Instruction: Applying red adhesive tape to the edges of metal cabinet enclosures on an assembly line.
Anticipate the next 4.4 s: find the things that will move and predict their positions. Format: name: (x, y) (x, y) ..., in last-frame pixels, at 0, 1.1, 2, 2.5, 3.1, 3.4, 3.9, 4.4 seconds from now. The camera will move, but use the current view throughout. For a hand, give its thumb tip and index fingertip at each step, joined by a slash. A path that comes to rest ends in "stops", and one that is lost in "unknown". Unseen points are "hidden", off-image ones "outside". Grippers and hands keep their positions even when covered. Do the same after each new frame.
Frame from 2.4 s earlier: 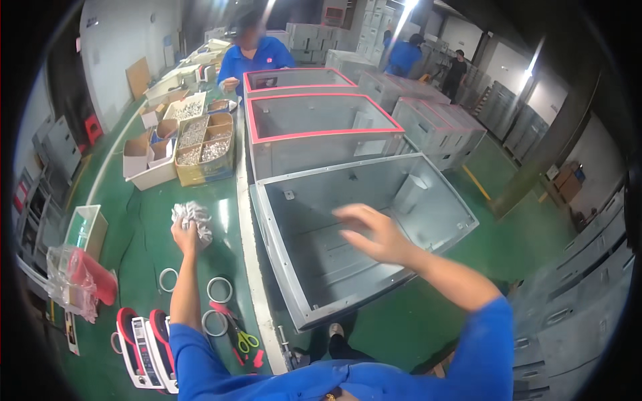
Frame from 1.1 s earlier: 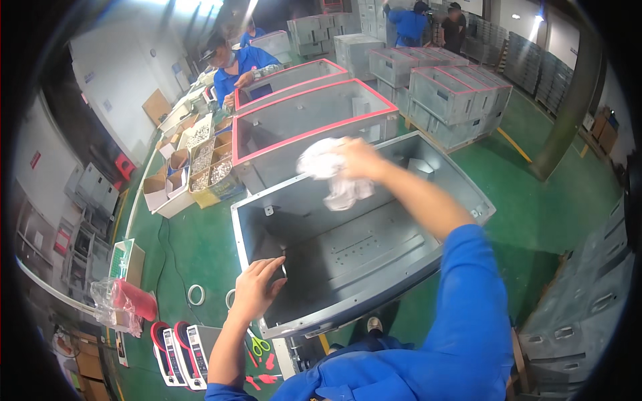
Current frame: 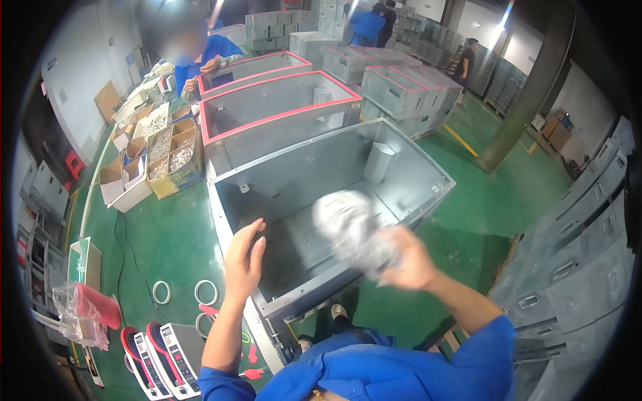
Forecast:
white cloth rag: (353, 233) (193, 261) (193, 261) (193, 261) (193, 261) (193, 261) (193, 261) hidden
red adhesive tape strip: hidden hidden hidden (279, 378) (394, 290) (383, 260) (359, 222) (383, 217)
left hand: (260, 241)/(257, 222) (209, 393)/(202, 388) outside (292, 373)/(292, 377) (314, 365)/(309, 362) (264, 348)/(259, 345) (216, 302)/(214, 300) (215, 308)/(214, 310)
right hand: (382, 270)/(379, 233) (208, 276)/(177, 271) (278, 363)/(269, 360) (301, 373)/(302, 365) (451, 232)/(449, 228) (458, 188)/(458, 185) (447, 167)/(444, 164) (449, 169)/(448, 170)

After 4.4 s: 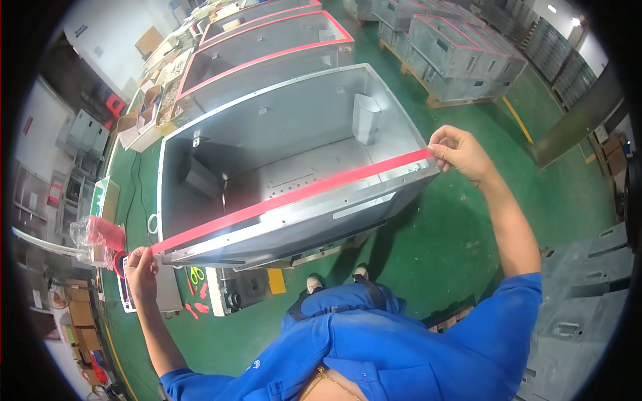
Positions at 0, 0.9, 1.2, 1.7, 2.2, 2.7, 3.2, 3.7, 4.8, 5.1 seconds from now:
red adhesive tape strip: (293, 196) (313, 205) (314, 205) (314, 205) (315, 206) (310, 209) (304, 211) (293, 215) (296, 214) (299, 212)
left hand: (145, 249)/(146, 250) (152, 253)/(152, 257) (151, 252)/(150, 254) (150, 254)/(150, 254) (150, 254)/(151, 254) (151, 255)/(152, 255) (153, 253)/(154, 255) (158, 254)/(158, 255) unknown
right hand: (431, 146)/(433, 147) (434, 164)/(434, 165) (435, 165)/(434, 165) (433, 165)/(434, 166) (436, 165)/(435, 166) (436, 166)/(437, 165) (437, 158)/(436, 160) (436, 160)/(438, 160) (439, 159)/(440, 160) (439, 157)/(442, 147)

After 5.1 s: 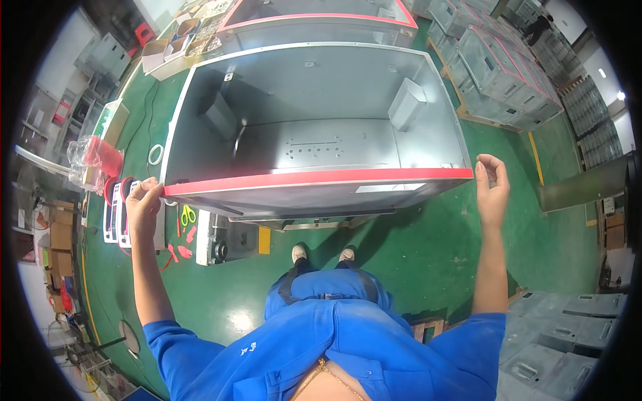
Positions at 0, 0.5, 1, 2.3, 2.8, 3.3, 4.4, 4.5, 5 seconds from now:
red adhesive tape strip: (317, 176) (310, 177) (301, 178) (290, 179) (276, 179) (266, 180) (245, 183) stops
left hand: (157, 186)/(155, 191) (158, 187)/(157, 191) (159, 185)/(158, 189) (163, 187)/(160, 189) (165, 185)/(162, 189) (167, 184)/(164, 187) (170, 184)/(166, 188) stops
right hand: (475, 165)/(479, 157) (399, 196)/(401, 164) (389, 195)/(386, 165) (360, 194)/(358, 161) (309, 202)/(294, 170) (311, 197)/(298, 168) (256, 206)/(231, 178) stops

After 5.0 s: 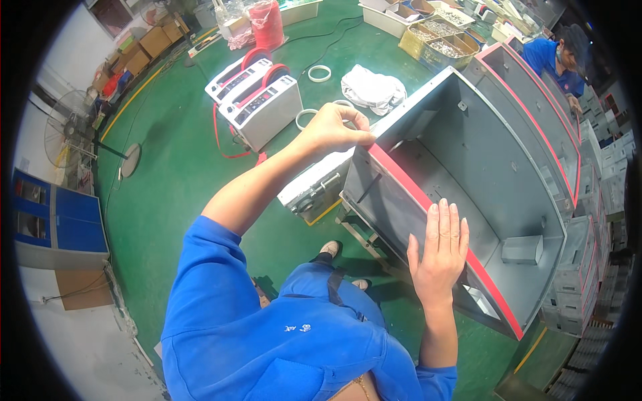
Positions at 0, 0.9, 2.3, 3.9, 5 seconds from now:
grey metal cabinet enclosure: (456, 195) (452, 189) (506, 243) (474, 253) (475, 243)
red adhesive tape strip: (437, 218) (438, 219) (441, 263) (486, 328) (483, 310)
left hand: (371, 141)/(363, 139) (367, 137)/(368, 119) (402, 143)/(406, 129) (398, 253)/(416, 241) (384, 223)/(429, 217)
right hand: (418, 237)/(436, 206) (417, 233)/(435, 207) (538, 320)/(547, 313) (364, 287)/(366, 284) (364, 275)/(364, 260)

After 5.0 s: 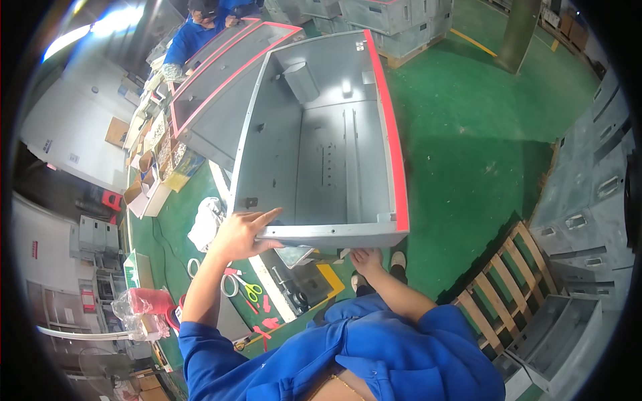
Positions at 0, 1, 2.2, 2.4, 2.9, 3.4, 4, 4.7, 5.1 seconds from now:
grey metal cabinet enclosure: (321, 145) (344, 148) (308, 161) (314, 156) stops
red adhesive tape strip: (390, 125) (381, 75) (249, 102) (256, 96) stops
red adhesive tape strip: hidden hidden (241, 365) (241, 365) (225, 374) (210, 389) (198, 364) (341, 128) (391, 67)
left hand: (281, 246)/(277, 206) (310, 178)/(340, 135) (353, 189)/(333, 170) (354, 260)/(346, 252) (235, 352)/(232, 358) (264, 375)/(269, 376) (288, 349)/(287, 343) (214, 277)/(215, 280) (215, 268)/(217, 269)
right hand: (375, 244)/(361, 244) (477, 209)/(465, 209) (394, 182)/(393, 181) (395, 203)/(394, 202) (381, 259)/(381, 256) (319, 307)/(315, 301) (305, 312)/(307, 306) (425, 72)/(424, 72) (427, 66)/(427, 68)

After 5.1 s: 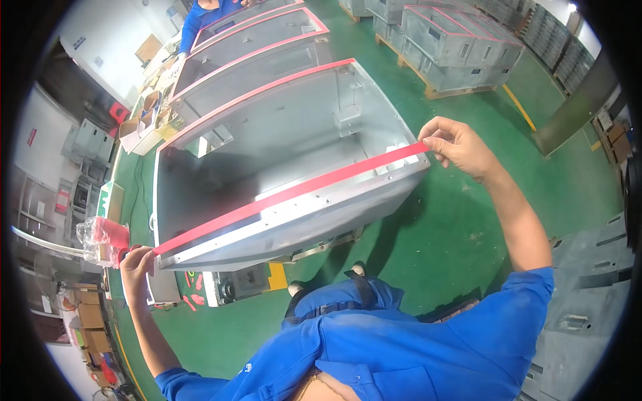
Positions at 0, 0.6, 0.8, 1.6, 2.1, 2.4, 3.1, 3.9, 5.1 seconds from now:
red adhesive tape strip: (291, 192) (334, 185) (339, 189) (345, 193) (297, 207) (345, 192) (321, 195) (195, 195) (246, 224)
left hand: (151, 253)/(153, 254) (146, 258)/(147, 259) (148, 258)/(149, 260) (148, 260)/(149, 261) (148, 261)/(149, 262) (149, 262)/(149, 262) (149, 261)/(151, 263) (156, 261)/(155, 265) (161, 262)/(160, 269)
right hand: (425, 140)/(426, 141) (427, 146)/(429, 147) (425, 150)/(427, 153) (420, 158)/(423, 161) unknown

